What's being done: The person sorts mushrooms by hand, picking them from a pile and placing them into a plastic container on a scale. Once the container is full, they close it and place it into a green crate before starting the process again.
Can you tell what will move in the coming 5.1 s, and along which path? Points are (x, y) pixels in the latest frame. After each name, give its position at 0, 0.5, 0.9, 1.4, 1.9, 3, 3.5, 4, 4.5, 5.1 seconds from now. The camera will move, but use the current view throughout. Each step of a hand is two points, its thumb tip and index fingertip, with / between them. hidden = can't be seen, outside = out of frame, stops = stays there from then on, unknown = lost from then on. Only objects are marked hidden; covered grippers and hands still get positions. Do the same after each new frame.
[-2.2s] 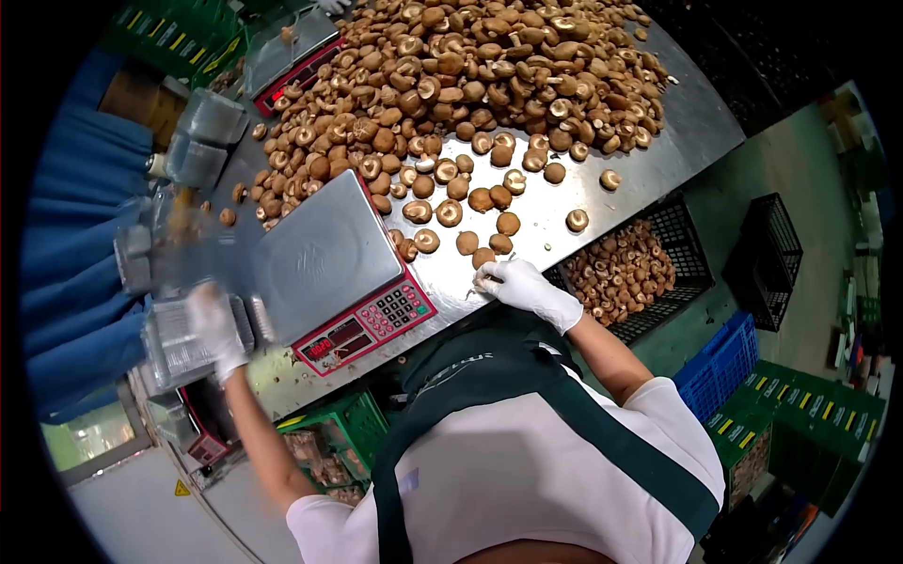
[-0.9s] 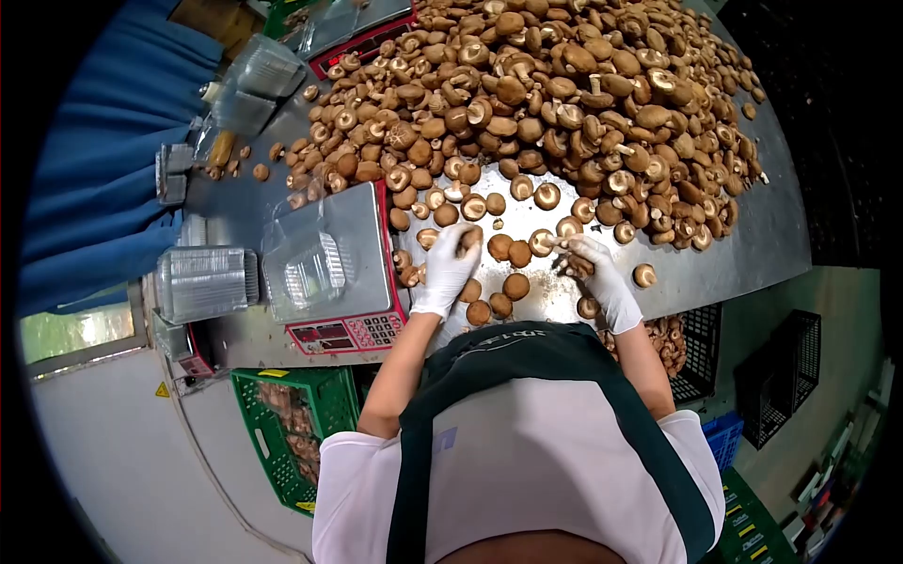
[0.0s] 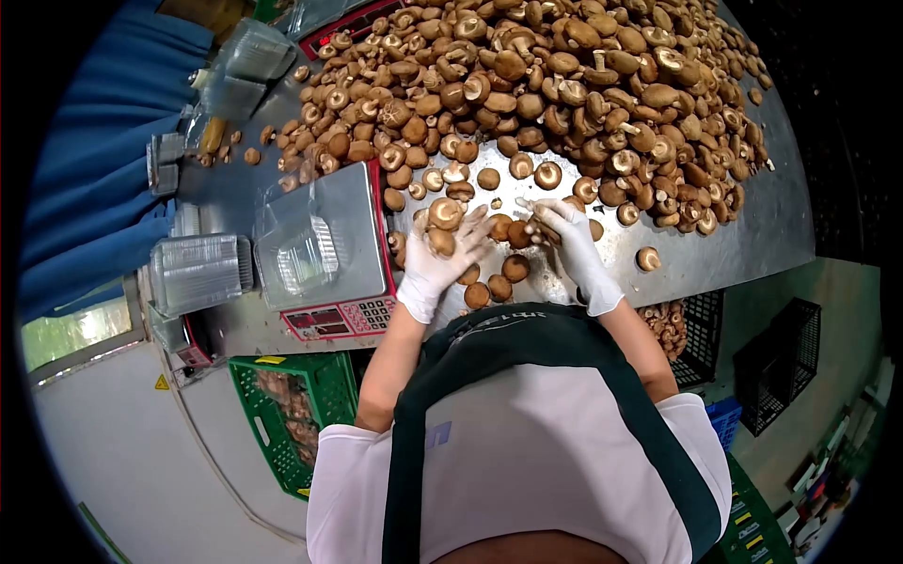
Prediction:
handful of brown mushrooms: (444, 227) (356, 249) (291, 241) (289, 248) stops
handful of brown mushrooms: hidden hidden hidden (436, 247) (440, 275) (477, 257) (494, 269) (423, 282) (463, 276) (486, 281)
left hand: (422, 210)/(470, 205) (319, 253)/(343, 227) (306, 252)/(285, 240) (439, 259)/(439, 241) (429, 248)/(442, 261) (499, 270)/(477, 237) (490, 229)/(508, 231) (418, 252)/(423, 256) (465, 300)/(477, 270) (490, 266)/(502, 249)
right hand: (539, 211)/(529, 211) (536, 223)/(531, 208) (544, 235)/(542, 225) (618, 220)/(616, 213) (570, 226)/(580, 201) (554, 240)/(559, 220) (550, 241)/(559, 211) (520, 290)/(509, 263) (511, 270)/(511, 260) (504, 247)/(503, 272)

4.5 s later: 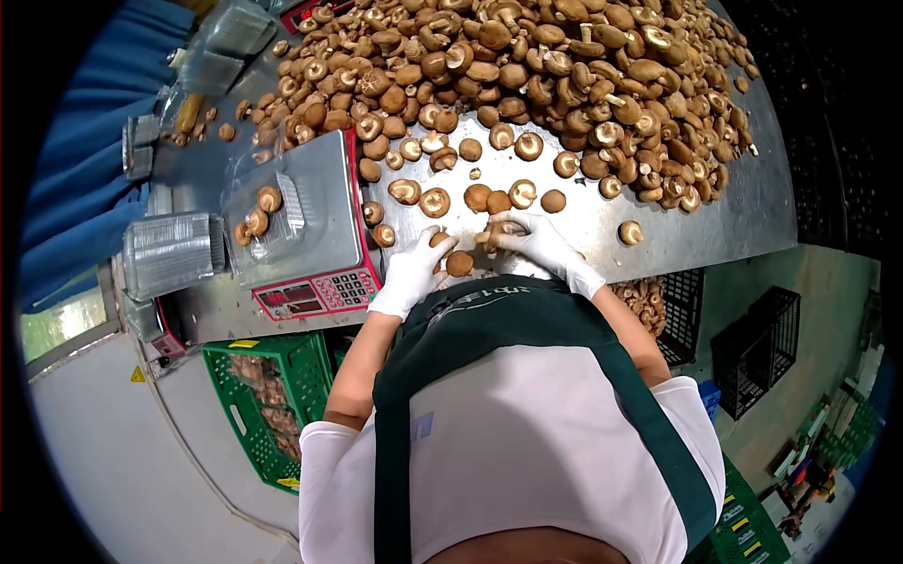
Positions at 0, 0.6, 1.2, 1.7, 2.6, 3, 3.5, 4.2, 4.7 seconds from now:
handful of brown mushrooms: (440, 248) (465, 250) (249, 225) (259, 225) (261, 235) stops
handful of brown mushrooms: hidden hidden hidden hidden (411, 201) (402, 187) (422, 220) (431, 233) (442, 203)
left hand: (442, 273)/(455, 241) (470, 233)/(482, 218) (251, 217)/(233, 203) (311, 198)/(288, 185) (408, 204)/(414, 186) (409, 187)/(389, 161) (441, 229)/(440, 199) (431, 227)/(431, 211) (456, 200)/(446, 176)
right hand: (492, 239)/(491, 229) (484, 214)/(483, 241) (512, 208)/(509, 217) (448, 216)/(445, 197) (480, 170)/(476, 160) (429, 153)/(428, 128) (515, 196)/(508, 182) (495, 189)/(490, 171) (487, 190)/(486, 171)

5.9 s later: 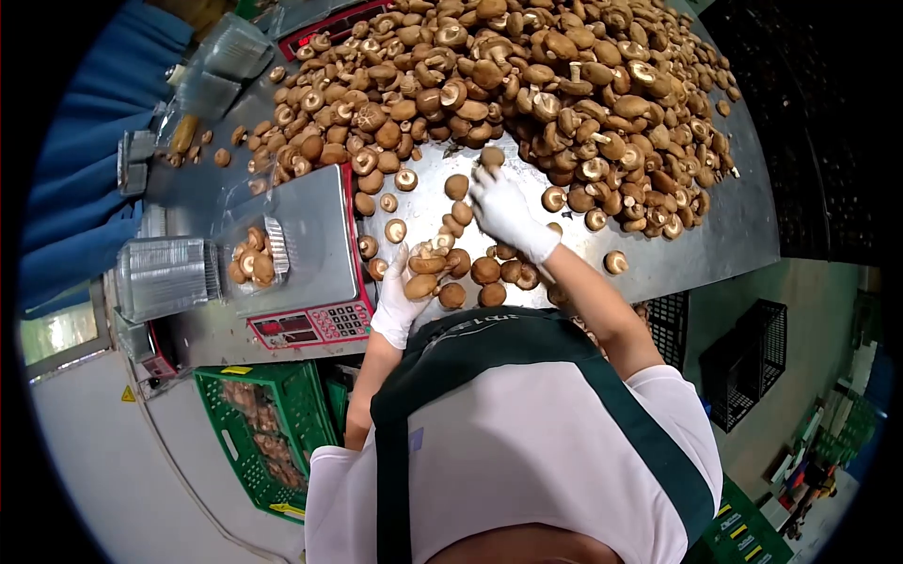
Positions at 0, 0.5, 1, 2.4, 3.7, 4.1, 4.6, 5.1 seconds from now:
handful of brown mushrooms: (425, 271) (301, 253) (249, 241) (269, 261) stops
small handful of brown mushrooms: hidden hidden hidden (370, 175) (444, 198) (424, 197) (393, 243) (328, 287)
large brown mushroom: hidden hidden hidden hidden (493, 172) (476, 180) (452, 209) (333, 282)
left hand: (399, 245)/(435, 241) (294, 233)/(292, 223) (256, 243)/(234, 234) (379, 175)/(365, 160) (459, 209)/(449, 185) (437, 209)/(424, 192) (369, 260)/(373, 230) (289, 293)/(324, 279)
right hand: (477, 208)/(475, 191) (543, 239)/(545, 225) (538, 201)/(543, 189) (477, 163)/(475, 171) (493, 180)/(489, 161) (466, 185)/(476, 173) (468, 185)/(442, 197) (335, 278)/(326, 263)

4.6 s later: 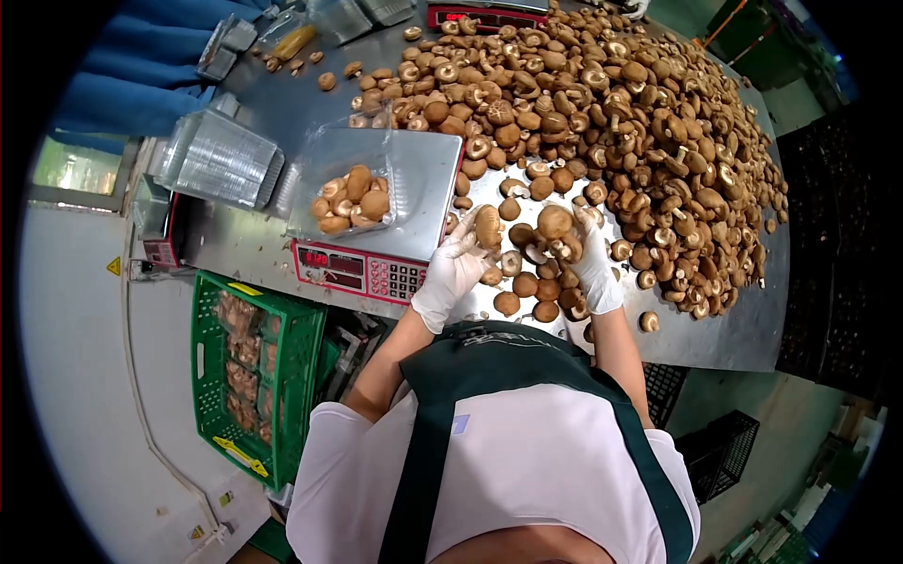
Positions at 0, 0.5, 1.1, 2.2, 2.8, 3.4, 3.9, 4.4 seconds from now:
small handful of brown mushrooms: (487, 228) (411, 241) (323, 190) (327, 183) stops
large brown mushroom: (555, 221) (436, 235) (385, 185) (328, 205) (347, 171) (357, 186) hidden hidden
cluster of small brown mushrooms: (543, 283) (543, 283) (543, 283) (543, 283) (523, 269) (543, 272) stops
left hand: (469, 232)/(478, 208) (381, 228)/(416, 231) (321, 198)/(305, 172) (334, 231)/(318, 191) (340, 179)/(339, 161) (341, 206)/(343, 191) (427, 247)/(435, 228) (491, 300)/(510, 241)
right hand: (576, 207)/(549, 208) (444, 232)/(434, 216) (392, 182)/(392, 171) (350, 178)/(356, 163) (499, 232)/(482, 227) (419, 218)/(408, 202) (545, 262)/(565, 249) (608, 278)/(626, 265)

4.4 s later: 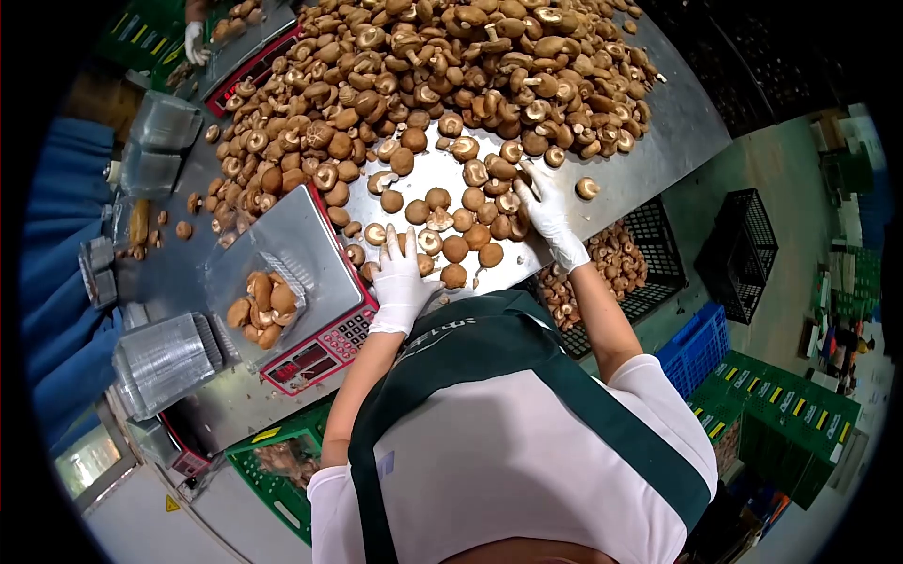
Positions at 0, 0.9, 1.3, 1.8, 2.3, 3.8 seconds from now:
cluster of small brown mushrooms: (477, 226) (497, 231) (550, 239) (627, 235) stops
round brown mushroom: hidden (412, 276) (412, 276) (412, 276) (417, 275) (427, 192)
left hand: (437, 286)/(409, 228) (474, 288)/(439, 224) (530, 275)/(510, 206) (577, 247)/(577, 212) (428, 285)/(406, 265) (429, 205)/(419, 181)
right hand: (516, 186)/(522, 162) (483, 196)/(481, 165) (533, 218)/(526, 203) (615, 217)/(612, 206) (461, 180)/(459, 157) (552, 229)/(545, 223)

